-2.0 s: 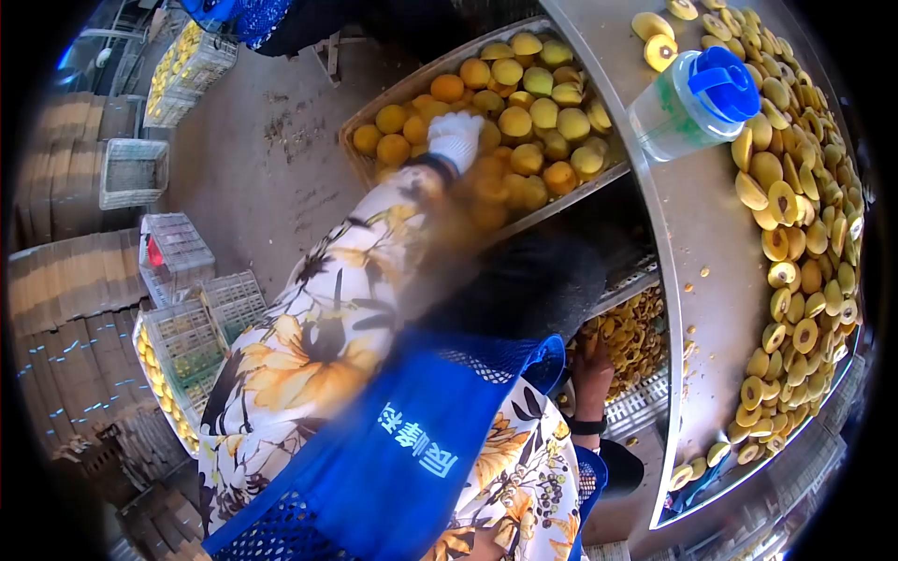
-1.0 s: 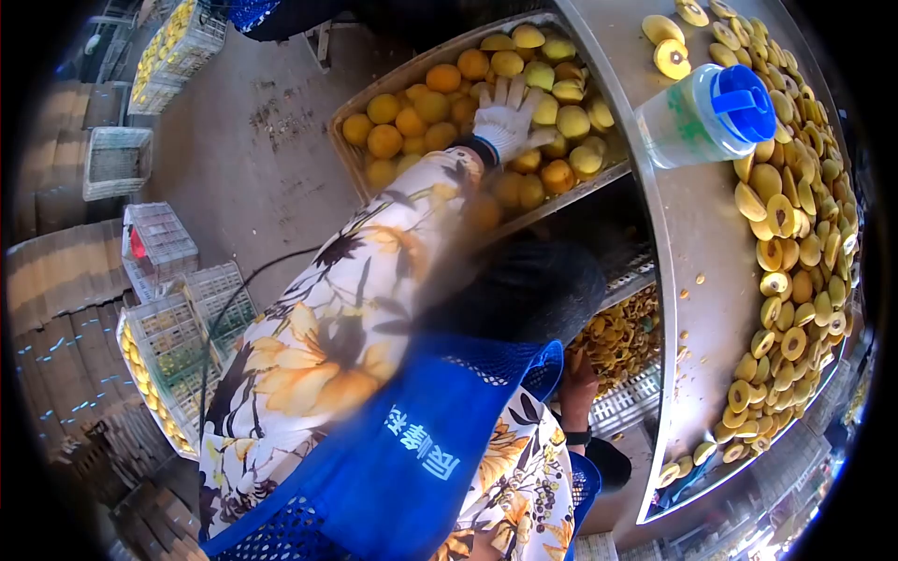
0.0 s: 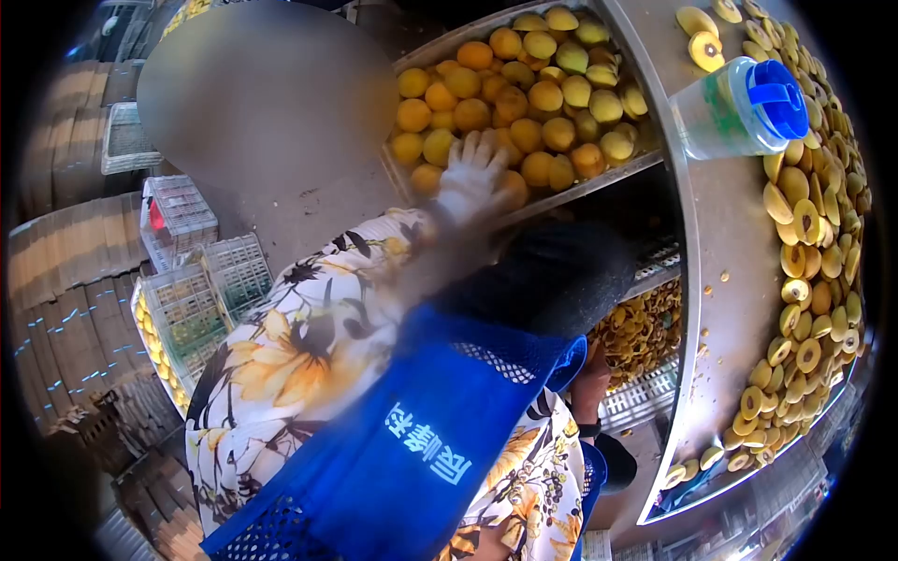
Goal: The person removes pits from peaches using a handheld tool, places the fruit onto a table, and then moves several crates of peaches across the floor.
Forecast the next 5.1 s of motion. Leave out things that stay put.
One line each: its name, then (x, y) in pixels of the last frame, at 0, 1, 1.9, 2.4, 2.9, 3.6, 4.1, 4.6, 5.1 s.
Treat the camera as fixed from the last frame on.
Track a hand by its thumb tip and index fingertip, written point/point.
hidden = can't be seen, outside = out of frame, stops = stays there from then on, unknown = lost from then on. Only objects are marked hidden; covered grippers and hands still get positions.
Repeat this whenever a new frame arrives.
wooden-handled pitting tool: (592, 351) hidden hidden hidden (565, 352) hidden hidden hidden hidden
left hand: (509, 184)/(503, 147) (511, 124)/(497, 112) (550, 142)/(532, 107) (548, 146)/(542, 120) (423, 150)/(399, 126) (593, 126)/(588, 116) (658, 129)/(655, 107) (659, 92)/(653, 67) (626, 51)/(618, 25)
right hand: (582, 348)/(598, 335) (577, 384)/(585, 376) (573, 377)/(586, 364) (575, 369)/(590, 355) (552, 354)/(567, 346) (566, 367)/(579, 366) (585, 362)/(602, 346) (595, 351)/(608, 336) (606, 333)/(615, 323)

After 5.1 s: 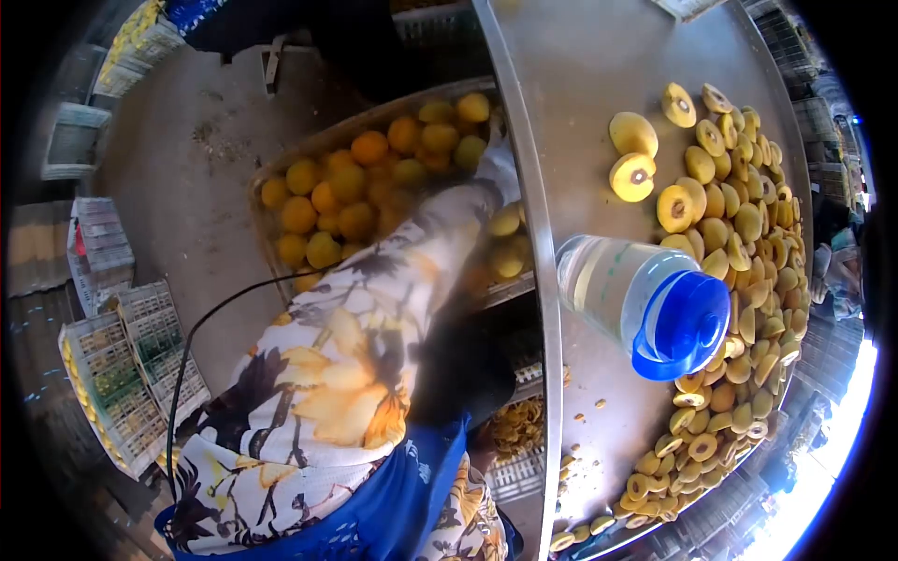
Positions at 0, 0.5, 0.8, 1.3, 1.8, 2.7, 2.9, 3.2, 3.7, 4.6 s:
wooden-handled pitting tool: hidden hidden hidden (481, 474) (492, 507) (498, 540) outside outside (508, 542) (496, 534)
yellow peach half: (561, 540) (561, 540) (561, 540) (561, 540) (561, 540) (577, 553) outside outside (518, 532) (517, 533)
left hand: (538, 162)/(537, 127) (517, 150)/(515, 111) (502, 146)/(506, 123) (555, 441)/(557, 431) (620, 505)/(623, 495) outside/(591, 556) outside outside (520, 553)/(543, 539) (534, 546)/(534, 541)
right hand: (482, 433)/(492, 423) (482, 429)/(490, 422) (476, 434)/(483, 428) (471, 478)/(484, 474) (481, 511)/(490, 510) (490, 545)/(492, 542) outside outside (488, 543)/(497, 544) (475, 536)/(481, 540)

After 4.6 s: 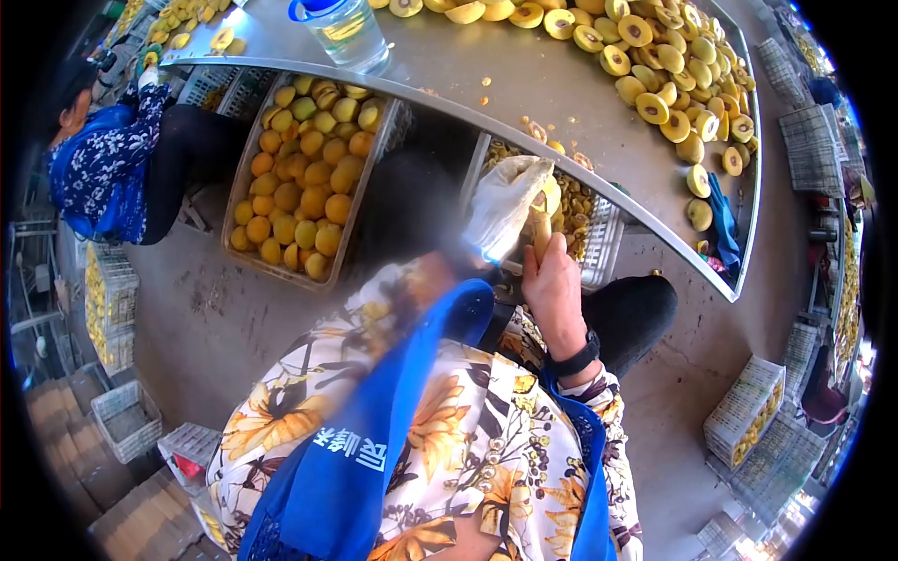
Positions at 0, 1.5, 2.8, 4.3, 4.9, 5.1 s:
wooden-handled pitting tool: (540, 227) (526, 234) (453, 208) (451, 175) (451, 181) (451, 182)
yellow peach half: (544, 196) (372, 162) hidden hidden hidden hidden
left hand: (542, 164)/(548, 169) (320, 137)/(362, 138) (287, 149)/(288, 145) (259, 121)/(263, 122) (282, 146)/(280, 142) (283, 141)/(285, 136)
right hand: (526, 252)/(542, 253) (507, 245)/(511, 250) (441, 218)/(450, 219) (438, 185)/(450, 180) (437, 192)/(448, 187) (437, 193)/(448, 189)

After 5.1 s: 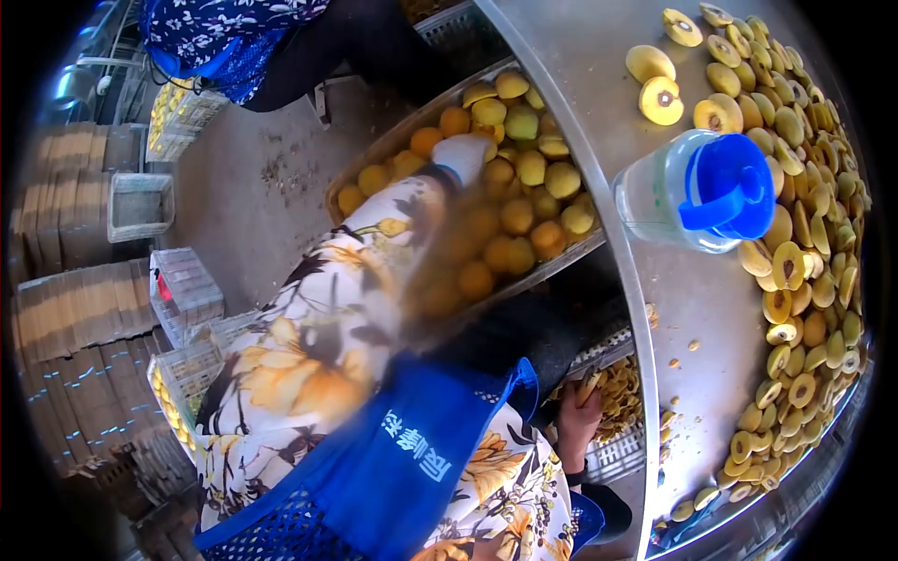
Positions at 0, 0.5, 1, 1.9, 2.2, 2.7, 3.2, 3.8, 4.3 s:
wooden-handled pitting tool: (588, 386) (584, 387) (583, 386) (596, 408) (580, 430) (584, 478) (614, 516) (657, 512) (611, 509)
yellow peach half: (777, 360) (777, 360) (777, 360) (777, 360) (777, 360) (777, 360) (774, 376) (652, 502) (630, 506)
left hand: (479, 158)/(485, 151) (502, 189)/(497, 176) (519, 87)/(496, 57) (470, 101)/(465, 85) (454, 165)/(469, 177) (747, 442)/(762, 425) (766, 389)/(772, 384) (659, 508)/(680, 484) (650, 504)/(653, 499)
right hand: (570, 386)/(581, 384) (567, 387)/(577, 385) (568, 385)/(578, 383) (579, 402)/(591, 400) (565, 432)/(577, 431) (569, 484)/(577, 487) (606, 517)/(613, 515) (649, 507)/(664, 496) (591, 513)/(597, 514)

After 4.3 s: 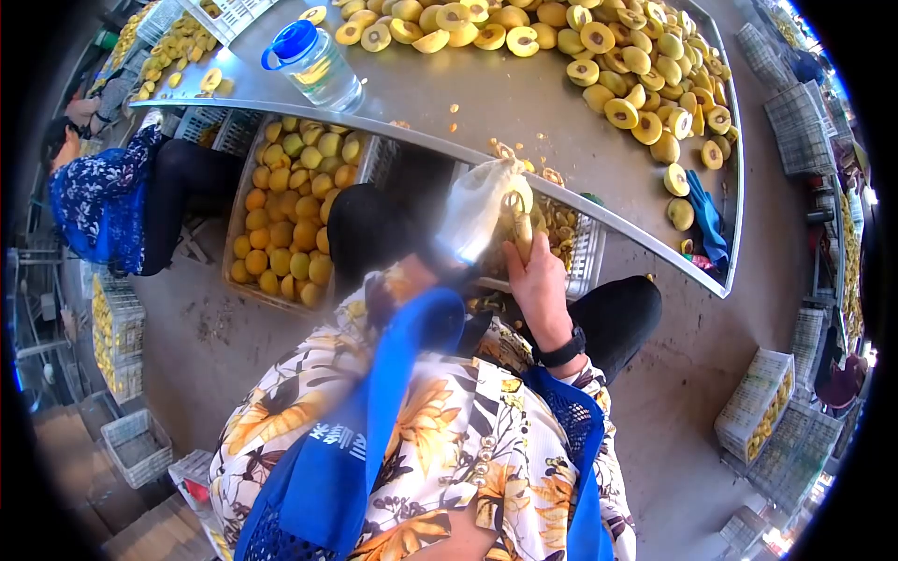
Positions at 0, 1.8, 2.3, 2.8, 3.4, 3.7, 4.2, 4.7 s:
wooden-handled pitting tool: (522, 227) (497, 242) (489, 254) (494, 236) (495, 258) (497, 249) (460, 230) (472, 234)
yellow peach half: (516, 198) (490, 213) (501, 224) (455, 213) (275, 199) hidden hidden hidden
left hand: (508, 166)/(520, 169) (497, 182)/(502, 188) (502, 193)/(508, 201) (435, 192)/(454, 195) (274, 186)/(273, 184) (293, 158)/(273, 152) (290, 132)/(269, 130) (287, 133)/(271, 131)
right hand: (508, 247)/(525, 249) (480, 266)/(480, 264) (475, 278)/(475, 274) (479, 264)/(474, 261) (484, 273)/(492, 274) (485, 261)/(495, 261) (449, 242)/(461, 241) (459, 248)/(471, 244)

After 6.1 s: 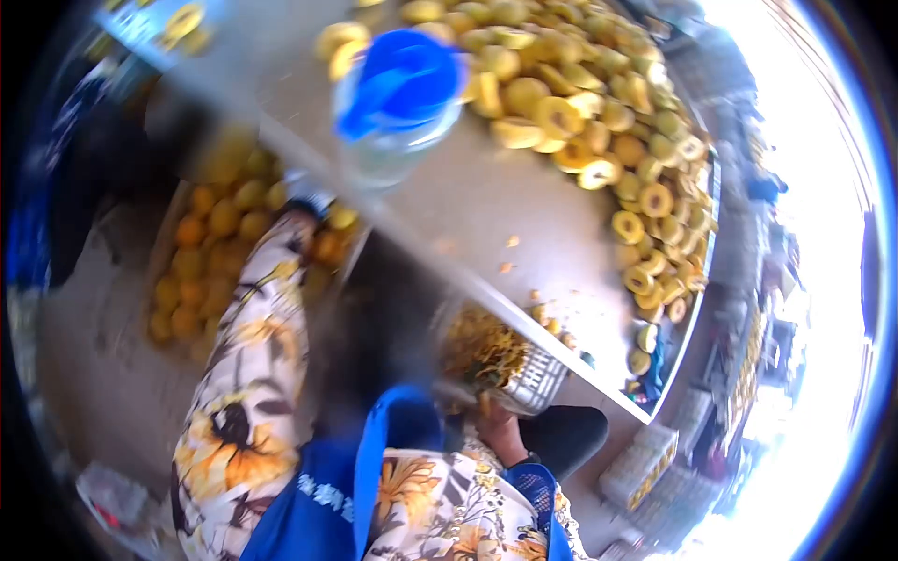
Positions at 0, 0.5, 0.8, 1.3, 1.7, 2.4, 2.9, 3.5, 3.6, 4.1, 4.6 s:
wooden-handled pitting tool: (485, 404) (490, 396) (500, 403) (553, 420) (623, 379) (570, 405) (573, 406) (549, 418) (550, 420) (541, 424) (547, 416)
yellow peach half: (599, 173) (599, 173) (599, 173) (607, 227) (610, 279) (554, 417) (537, 396) (557, 406) (559, 408) (549, 400) (560, 403)
left hand: (339, 152)/(326, 129) (314, 200)/(298, 190) (583, 250)/(589, 230) (608, 203)/(608, 192) (626, 293)/(628, 263) (577, 416)/(577, 404) (551, 399)/(552, 382) (567, 408)/(568, 393) (568, 413)/(569, 396) (561, 400)/(562, 391) (566, 409)/(571, 393)
right hand: (478, 416)/(479, 402) (488, 413)/(494, 403) (496, 418)/(504, 413) (547, 431)/(553, 427) (607, 388)/(621, 373) (558, 415)/(565, 404) (547, 419)/(549, 417) (533, 437)/(540, 435) (533, 438)/(540, 437) (526, 443)/(534, 434) (531, 438)/(538, 430)

